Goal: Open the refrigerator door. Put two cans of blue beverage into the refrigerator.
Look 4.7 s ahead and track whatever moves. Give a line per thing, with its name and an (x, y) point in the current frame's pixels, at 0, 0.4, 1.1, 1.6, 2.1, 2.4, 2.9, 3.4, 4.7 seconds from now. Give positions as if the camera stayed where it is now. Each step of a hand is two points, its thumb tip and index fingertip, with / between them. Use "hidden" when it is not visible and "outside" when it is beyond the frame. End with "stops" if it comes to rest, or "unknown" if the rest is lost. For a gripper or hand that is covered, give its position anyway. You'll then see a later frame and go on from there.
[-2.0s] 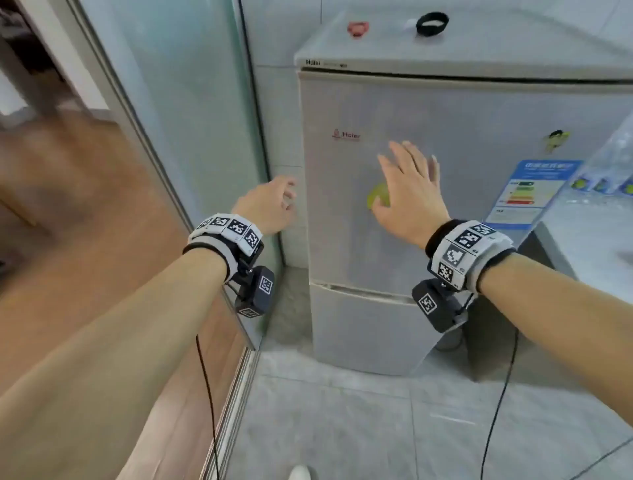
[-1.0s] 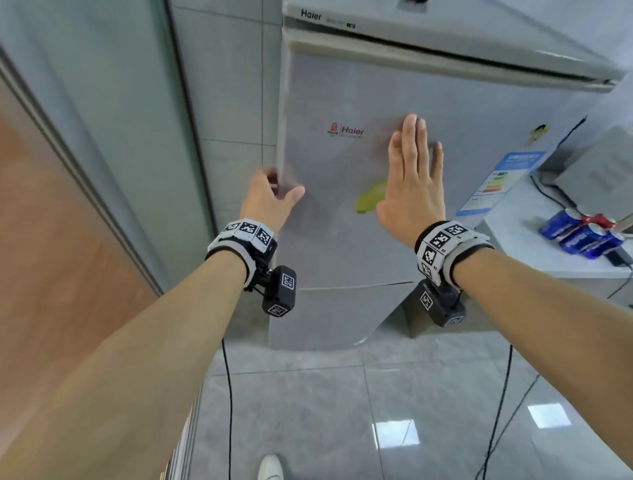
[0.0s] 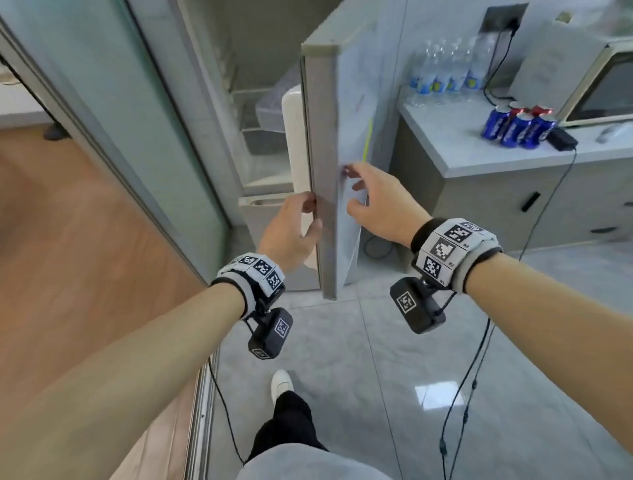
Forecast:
upper refrigerator door: (338, 148) (421, 145) (459, 178) stops
blue Pepsi can: (538, 132) (538, 132) (538, 132) (538, 132) (538, 132) (538, 132) (538, 132) (537, 129) (551, 138)
blue Pepsi can: (516, 130) (516, 130) (516, 130) (516, 130) (516, 130) (516, 130) (516, 130) (516, 130) (547, 149)
left hand: (319, 220)/(316, 201) (426, 260)/(438, 251) (569, 245)/(586, 241) (630, 196)/outside (615, 162)/(616, 154) (588, 145)/(585, 137) (541, 139)/(534, 136) (534, 140)/(521, 135) (563, 133)/(537, 139)
right hand: (351, 199)/(346, 171) (488, 173)/(498, 174) outside/(622, 205) outside outside outside (571, 120)/(565, 110) (546, 126)/(536, 120) (568, 137)/(548, 129)

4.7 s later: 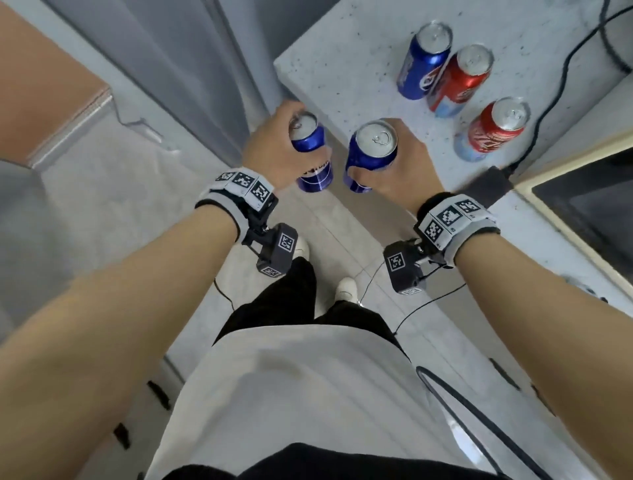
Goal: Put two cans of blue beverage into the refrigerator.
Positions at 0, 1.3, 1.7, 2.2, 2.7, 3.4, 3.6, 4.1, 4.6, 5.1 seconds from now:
blue Pepsi can: (370, 155) outside outside outside outside outside outside outside outside hidden
blue Pepsi can: (311, 151) outside outside outside outside outside outside outside outside hidden
left hand: (332, 151)/(309, 120) outside outside outside outside outside outside outside outside outside
right hand: (354, 171)/(372, 134) outside outside outside outside outside outside outside outside outside

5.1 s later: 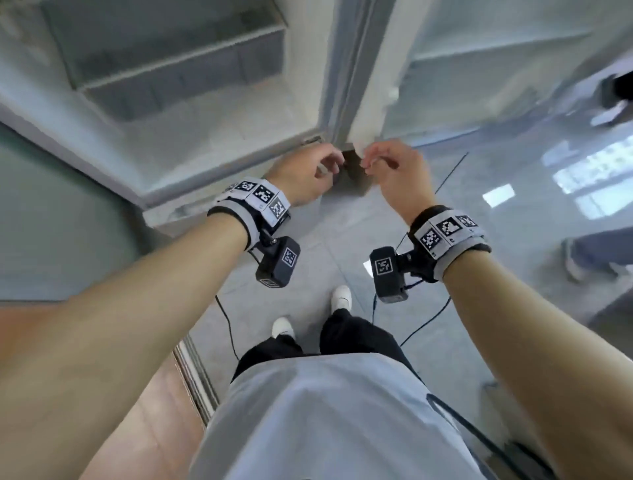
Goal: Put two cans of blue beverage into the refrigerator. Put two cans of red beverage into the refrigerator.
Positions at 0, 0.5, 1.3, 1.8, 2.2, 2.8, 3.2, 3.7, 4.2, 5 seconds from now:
red cola can: hidden hidden outside outside outside outside outside outside (594, 2) outside
red cola can: hidden hidden outside outside outside outside outside outside outside (627, 171)
left hand: (326, 176)/(340, 165) (548, 193)/(555, 184) outside outside outside outside outside outside outside outside
right hand: (374, 164)/(362, 159) (620, 208)/(612, 193) outside outside outside outside outside outside outside outside

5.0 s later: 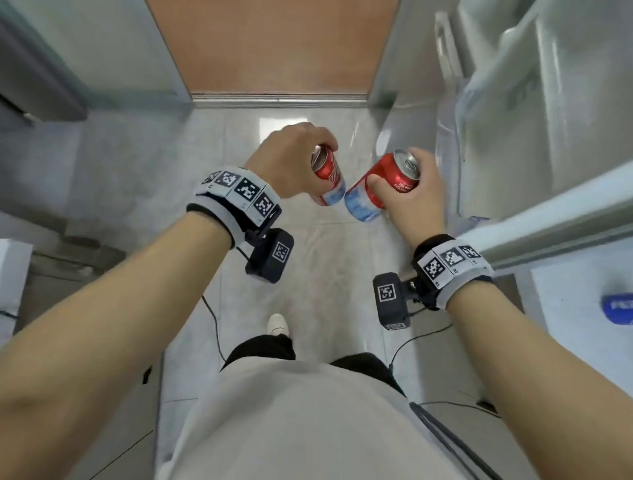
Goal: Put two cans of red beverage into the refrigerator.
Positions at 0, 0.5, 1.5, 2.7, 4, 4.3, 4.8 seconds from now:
red cola can: (327, 175) (340, 43) outside outside outside outside hidden
red cola can: (383, 184) (389, 48) outside outside outside outside hidden
left hand: (331, 186)/(334, 152) (339, 55)/(346, 23) outside outside outside outside outside
right hand: (374, 181)/(402, 156) (379, 40)/(404, 26) outside outside outside outside outside

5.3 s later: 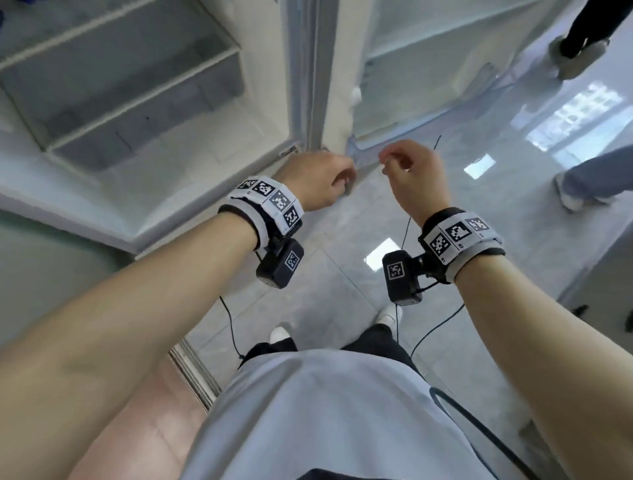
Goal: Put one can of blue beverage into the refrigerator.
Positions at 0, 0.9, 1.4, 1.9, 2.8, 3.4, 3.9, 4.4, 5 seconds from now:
blue Pepsi can: hidden hidden outside outside outside outside outside (599, 149) (360, 199)
left hand: (340, 177)/(350, 179) (596, 84)/(599, 82) (608, 15)/(608, 14) outside outside outside (596, 9)/(570, 16) (583, 146)/(560, 162) (377, 208)/(329, 218)
right hand: (389, 159)/(377, 160) outside outside outside outside outside outside/(575, 2) (610, 153)/(569, 150) (364, 204)/(330, 192)

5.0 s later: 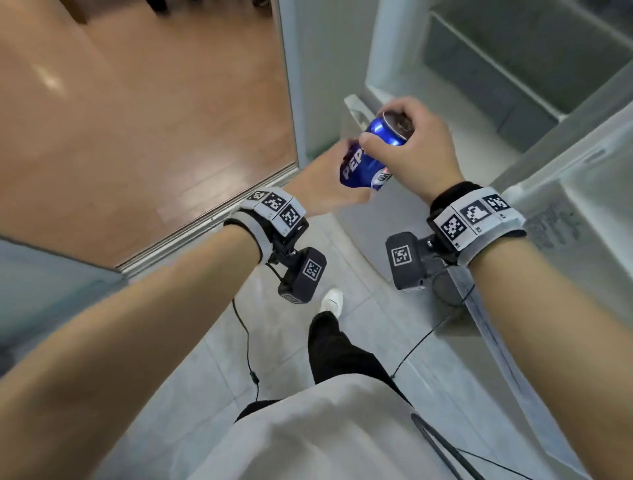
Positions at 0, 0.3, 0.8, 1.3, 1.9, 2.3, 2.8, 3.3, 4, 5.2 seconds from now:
blue Pepsi can: (374, 151) (393, 33) outside outside outside outside outside outside outside outside
left hand: (373, 197)/(363, 154) (393, 73)/(389, 43) outside outside outside outside outside outside outside outside
right hand: (364, 137)/(379, 120) outside outside outside outside outside outside outside outside outside

